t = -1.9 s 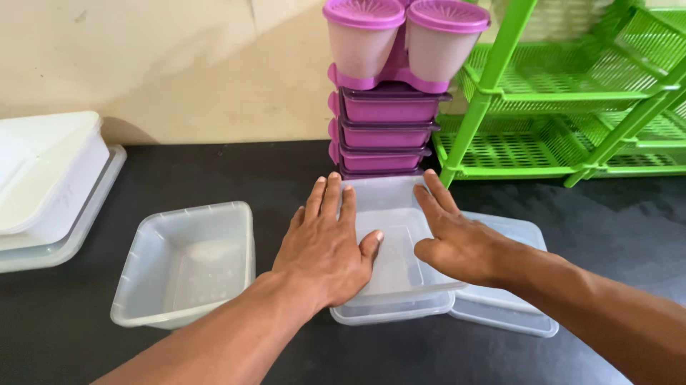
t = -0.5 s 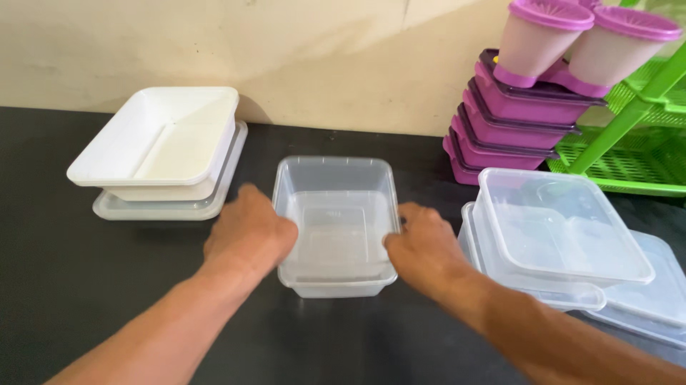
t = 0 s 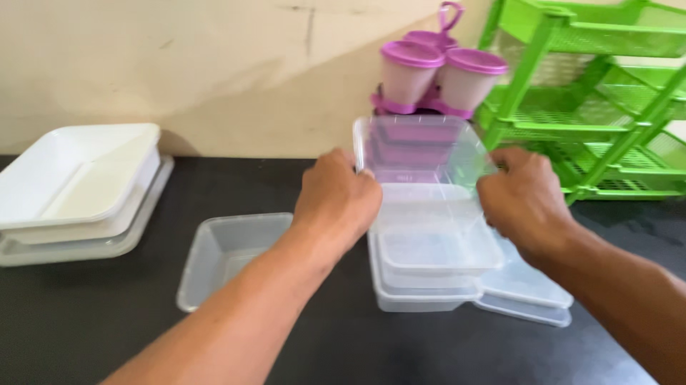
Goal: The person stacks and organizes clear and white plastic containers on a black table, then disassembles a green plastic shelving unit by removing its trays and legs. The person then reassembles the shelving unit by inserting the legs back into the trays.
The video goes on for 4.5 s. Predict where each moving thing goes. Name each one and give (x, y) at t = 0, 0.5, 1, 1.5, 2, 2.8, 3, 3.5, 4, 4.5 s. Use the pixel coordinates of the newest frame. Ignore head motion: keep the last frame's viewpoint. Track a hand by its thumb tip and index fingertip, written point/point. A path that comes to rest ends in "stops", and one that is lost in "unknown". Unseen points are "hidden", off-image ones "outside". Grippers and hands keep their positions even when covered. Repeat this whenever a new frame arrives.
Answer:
clear square container: (421, 171) (464, 206) (419, 209) stops
clear square lid marked 25k: (520, 273) (520, 273) (519, 261) (491, 254) (551, 246) (428, 171) (408, 181) (423, 194) stops
left hand: (362, 172)/(353, 163) (468, 196)/(463, 158) (523, 281)/(485, 261) (500, 293)/(452, 267) (531, 263)/(515, 266) (345, 190)/(338, 167) (347, 197)/(330, 176) (372, 157)/(361, 162) (363, 149)/(366, 166) (281, 222)/(251, 215)
right hand: (491, 185)/(483, 166) (529, 217)/(524, 228) (577, 295)/(564, 285) (547, 292)/(546, 275) (604, 260)/(608, 254) (483, 194)/(480, 191) (462, 201)/(464, 196) (475, 172)/(480, 159) (447, 185)/(460, 156) (467, 196)/(464, 216)

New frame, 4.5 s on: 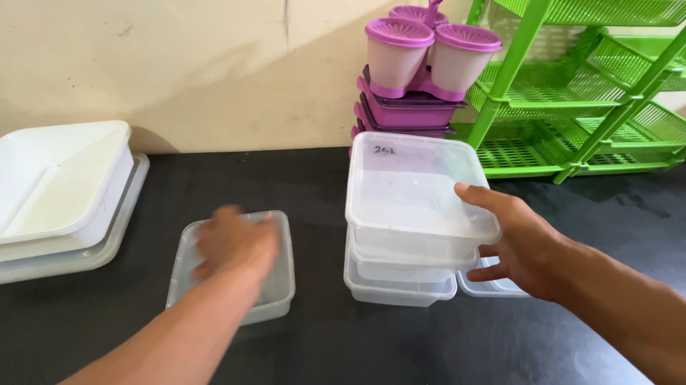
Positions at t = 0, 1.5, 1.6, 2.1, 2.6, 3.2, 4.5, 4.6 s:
clear square container: (233, 265) (198, 230) (187, 194) (442, 141) (447, 135) (447, 135) (393, 135) (357, 126)
clear square lid marked 25k: (418, 187) (419, 167) stops
clear square lid: (498, 276) (498, 276) (498, 276) (498, 276) (498, 276) (523, 252) (541, 17) (477, 22)
left hand: (267, 220)/(234, 214) (125, 235)/(109, 246) (116, 204)/(103, 219) (360, 122)/(367, 146) (292, 167)/(306, 182) (407, 310)/(418, 319) outside/(332, 1) (303, 17)/(295, 32)
right hand: (462, 184)/(457, 203) (480, 164)/(477, 172) (492, 138)/(499, 147) (543, 95)/(518, 112) (546, 176)/(493, 211) (507, 232)/(508, 234) (524, 51)/(520, 61) (514, 43)/(512, 57)

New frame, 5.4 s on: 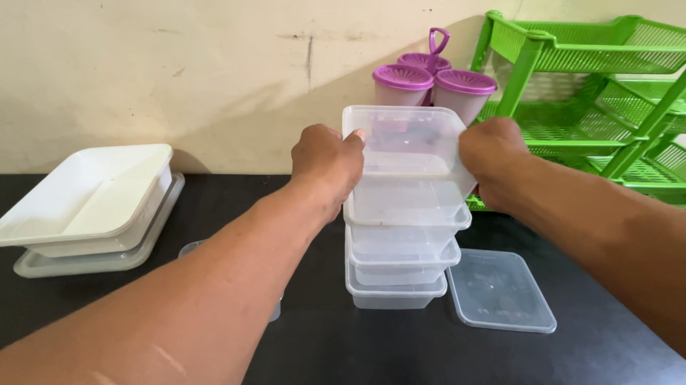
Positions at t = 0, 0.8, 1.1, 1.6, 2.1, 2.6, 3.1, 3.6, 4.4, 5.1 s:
clear square container: (407, 163) (409, 173) (393, 160) stops
clear square container: (230, 276) (230, 276) (230, 276) (243, 280) (246, 240) (271, 277) (265, 281) (265, 281) (265, 281) (269, 277)
clear square lid: (407, 141) (411, 153) (394, 134) stops
clear square lid: (499, 290) (499, 290) (499, 290) (499, 290) (499, 290) (480, 279) (480, 350) (400, 376) (246, 284) (258, 267)
left hand: (363, 134)/(346, 148) (344, 99)/(346, 127) (272, 96)/(283, 128) (215, 265)/(180, 263) (215, 286)/(222, 279) (223, 318)/(226, 323) (435, 357)/(418, 353) outside (221, 285)/(225, 290) (238, 295)/(215, 263)
right hand: (463, 137)/(455, 143) (442, 109)/(434, 132) (431, 72)/(437, 88) (258, 205)/(270, 212) (458, 338)/(459, 336) (493, 297)/(533, 304) (505, 384)/(529, 355) outside/(458, 384) (319, 295)/(327, 297) (317, 279)/(320, 247)

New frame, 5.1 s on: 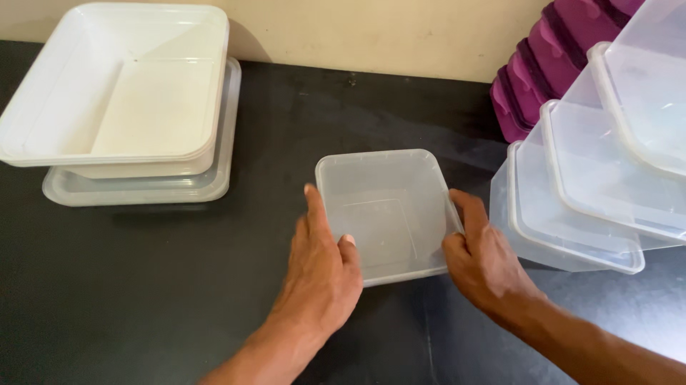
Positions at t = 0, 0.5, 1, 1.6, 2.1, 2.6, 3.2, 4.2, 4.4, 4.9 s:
clear lidded square container: (557, 235) (557, 235) (557, 235) (557, 235) (557, 235) (557, 235) (498, 258) (448, 153) (455, 117) (466, 103)
clear lidded square container: (606, 192) (606, 192) (606, 192) (606, 192) (606, 192) (606, 192) (528, 227) (469, 115) (481, 77) (489, 61)
clear square container: (648, 128) (648, 128) (648, 128) (648, 128) (648, 128) (648, 128) (560, 177) (495, 59) (511, 20) outside
clear square container: (665, 53) (665, 53) (665, 53) (665, 53) (665, 53) (665, 53) (596, 80) outside outside outside
clear square container: (386, 222) (385, 233) (373, 76) outside outside outside outside outside outside outside
clear square lid marked 25k: (648, 112) (648, 112) (648, 112) (648, 112) (648, 112) (648, 112) (564, 144) (503, 35) outside outside
clear square lid: (386, 216) (385, 228) (374, 39) outside outside outside outside hidden hidden hidden
left hand: (347, 243)/(306, 193) (379, 217)/(350, 163) (267, 35)/(309, 50) outside outside/(511, 55) (535, 108)/(541, 152) (435, 193)/(420, 211) (409, 79)/(420, 103) (419, 38)/(429, 69) (225, 145)/(173, 95)
right hand: (453, 234)/(453, 188) (393, 233)/(424, 172) (489, 77)/(449, 37) outside outside outside/(669, 223) (635, 219)/(565, 241) (502, 144)/(482, 144) (504, 105)/(491, 108) (489, 167)/(479, 176)

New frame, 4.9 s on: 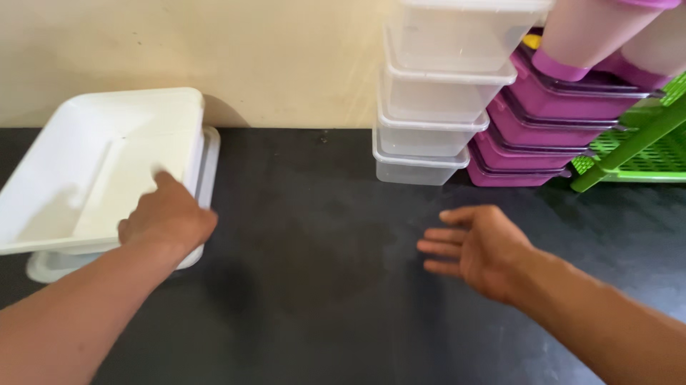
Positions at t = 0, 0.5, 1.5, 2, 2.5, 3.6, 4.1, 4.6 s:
clear square lid: (466, 1) outside stops
white rectangular tray: (107, 171) (215, 296) outside outside (636, 289) (467, 298) (444, 297) (444, 297)
white rectangular tray: (113, 198) (217, 286) outside outside outside outside outside outside
large clear rectangular lid: (118, 257) (270, 297) outside (609, 321) (609, 321) (609, 321) (609, 321) (600, 315)
large clear rectangular lid: (118, 263) (269, 304) outside (605, 326) (605, 326) (605, 326) (605, 326) (600, 322)
left hand: (204, 216)/(156, 177) (333, 314)/(316, 289) (630, 309)/(580, 281) (643, 295)/(608, 275) (454, 288)/(420, 238) (428, 362)/(383, 296) outside/(534, 331) outside/(621, 379)
right hand: (447, 215)/(445, 220) (437, 275)/(432, 281) outside outside outside/(679, 273) (659, 354)/(673, 306) (641, 382)/(640, 371) outside

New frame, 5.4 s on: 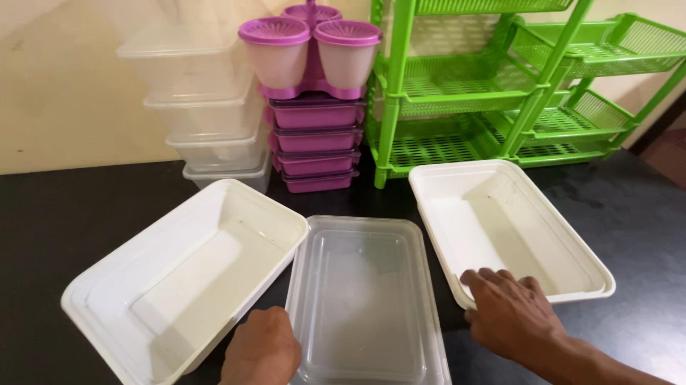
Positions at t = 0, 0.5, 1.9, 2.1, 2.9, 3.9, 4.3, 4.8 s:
white rectangular tray: (191, 278) (191, 278) (191, 278) (209, 284) (235, 292) (247, 295) (234, 305) (185, 298)
large clear rectangular lid: (364, 299) (353, 290) (248, 256) (243, 269) (251, 290) (264, 293) (248, 301) (216, 268)
large clear rectangular lid: (367, 306) (345, 304) stops
left hand: (280, 341)/(276, 339) (283, 305)/(265, 292) (169, 299)/(176, 294) (119, 274)/(108, 263) (136, 328)/(132, 316) (158, 328)/(155, 325) (159, 353)/(138, 315) (111, 311)/(100, 306)
right hand: (469, 312)/(472, 284) (408, 325)/(418, 292) (327, 271)/(339, 259) (328, 277)/(338, 266) (341, 288)/(333, 296) (335, 280)/(340, 286) (315, 294)/(325, 293) (295, 260)/(295, 266)

